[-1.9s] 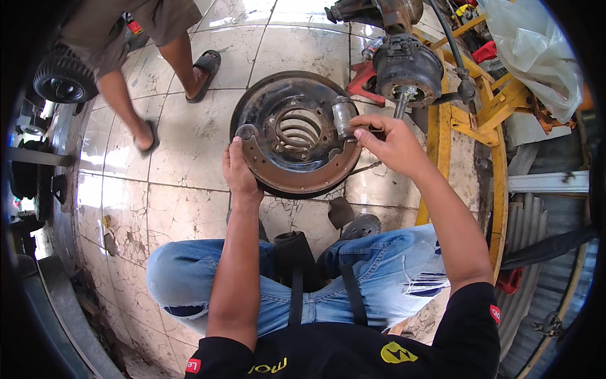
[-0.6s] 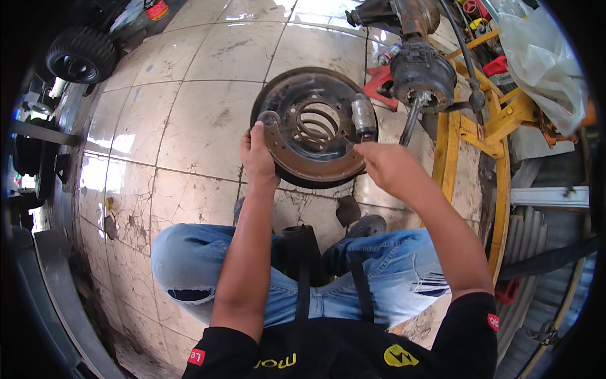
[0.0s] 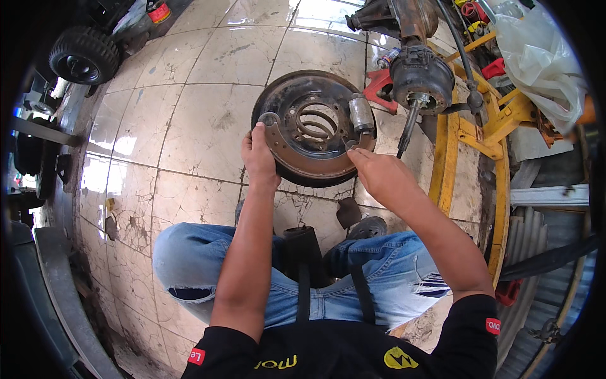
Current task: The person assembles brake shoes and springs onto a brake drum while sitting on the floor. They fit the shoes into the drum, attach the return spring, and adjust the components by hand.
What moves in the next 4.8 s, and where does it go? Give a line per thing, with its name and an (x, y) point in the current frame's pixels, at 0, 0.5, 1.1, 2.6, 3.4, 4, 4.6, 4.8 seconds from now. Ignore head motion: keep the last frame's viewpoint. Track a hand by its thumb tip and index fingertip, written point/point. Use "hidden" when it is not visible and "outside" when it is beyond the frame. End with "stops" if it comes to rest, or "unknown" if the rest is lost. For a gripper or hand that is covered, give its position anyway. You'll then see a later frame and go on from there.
small rusty metal brake lever: (345, 138) (343, 135) (349, 138) (384, 126) (384, 134) (372, 121) (329, 104) (323, 118)
right hand: (362, 168)/(353, 151) (358, 156)/(352, 147) (365, 151)/(357, 139) (387, 116)/(387, 112) (383, 116)/(381, 106) (373, 129)/(368, 112) (338, 109)/(333, 97) (329, 120)/(322, 108)

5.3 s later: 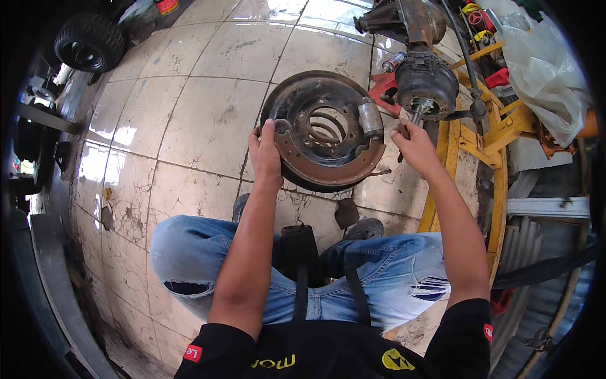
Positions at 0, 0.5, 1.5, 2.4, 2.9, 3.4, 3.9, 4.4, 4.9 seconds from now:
small rusty metal brake lever: (401, 130) (387, 121) hidden hidden hidden (397, 121) (394, 125) (389, 126) (391, 117)
left hand: (268, 120)/(270, 125) (268, 127)/(274, 132) (265, 116)/(274, 121) (268, 118)/(272, 123) (262, 124)/(270, 127) (253, 131)/(273, 131) (261, 133)/(273, 132) stops
right hand: (392, 132)/(394, 133) (371, 111)/(372, 124) (367, 103)/(370, 119) (371, 106)/(376, 123) (375, 108)/(377, 120) (398, 129)/(393, 117) (395, 132)/(391, 121) (391, 133)/(385, 121) (385, 124)/(387, 112)

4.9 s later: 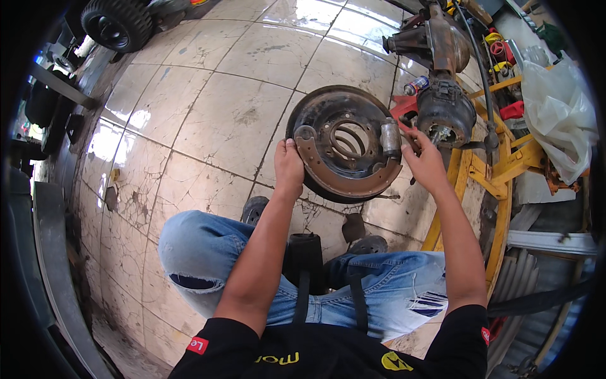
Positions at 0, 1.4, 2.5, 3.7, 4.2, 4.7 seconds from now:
right hand: (404, 146)/(407, 135) (394, 132)/(397, 140) (389, 133)/(402, 137) (420, 143)/(418, 135) (415, 142)/(413, 132) (412, 143)/(410, 131)

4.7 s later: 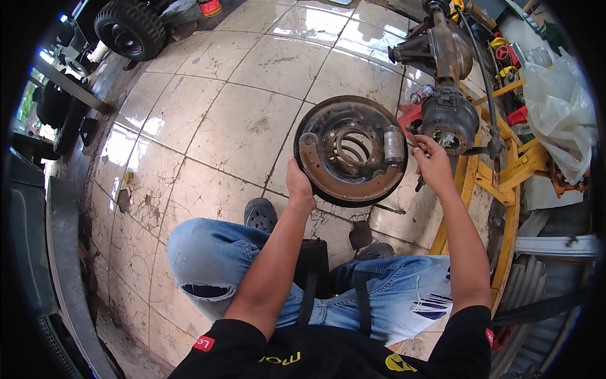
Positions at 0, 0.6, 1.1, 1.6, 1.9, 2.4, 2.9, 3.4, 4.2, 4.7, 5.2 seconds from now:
small rusty metal brake lever: (415, 142) (414, 133) (410, 139) (410, 136) (414, 133) (415, 133) (396, 126) (395, 124) (406, 132) (395, 155) (343, 158)
right hand: (415, 150)/(414, 139) (418, 143)/(417, 129) (415, 148)/(411, 135) (418, 147)/(410, 135) (427, 146)/(421, 133) (419, 144)/(418, 130) (396, 132)/(396, 125) (398, 130)/(398, 127) (403, 132)/(405, 127) (393, 157)/(392, 151) (352, 163)/(344, 152)

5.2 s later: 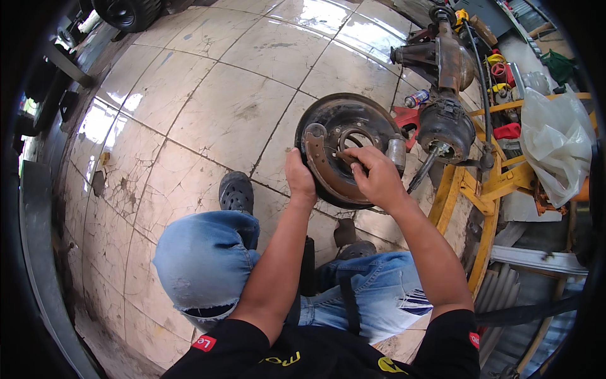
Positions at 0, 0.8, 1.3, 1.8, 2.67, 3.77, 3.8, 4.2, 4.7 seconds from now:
small rusty metal brake lever: (347, 157) (355, 172) (346, 167) (345, 163) (349, 151) (373, 142) (372, 145) (379, 151) (377, 150)
right hand: (356, 164)/(349, 151) (373, 179)/(364, 173) (356, 176)/(357, 168) (357, 171)/(356, 164) (358, 160)/(354, 158) (371, 154)/(370, 153) (370, 155)/(369, 154) (375, 160)/(376, 160) (375, 159)/(377, 160)

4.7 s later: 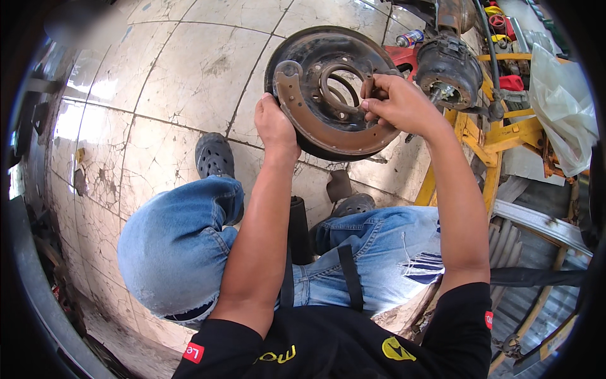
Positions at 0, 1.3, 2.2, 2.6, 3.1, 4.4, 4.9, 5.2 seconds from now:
small rusty metal brake lever: (367, 90) (368, 88) (325, 107) (328, 107) (362, 97) (375, 86) stops
right hand: (366, 102)/(368, 103) (365, 101)/(369, 93) (339, 118)/(323, 103) (340, 117)/(326, 99) (364, 110)/(364, 95) (371, 76)/(367, 69) (373, 96)/(373, 85) (375, 95)/(372, 89)

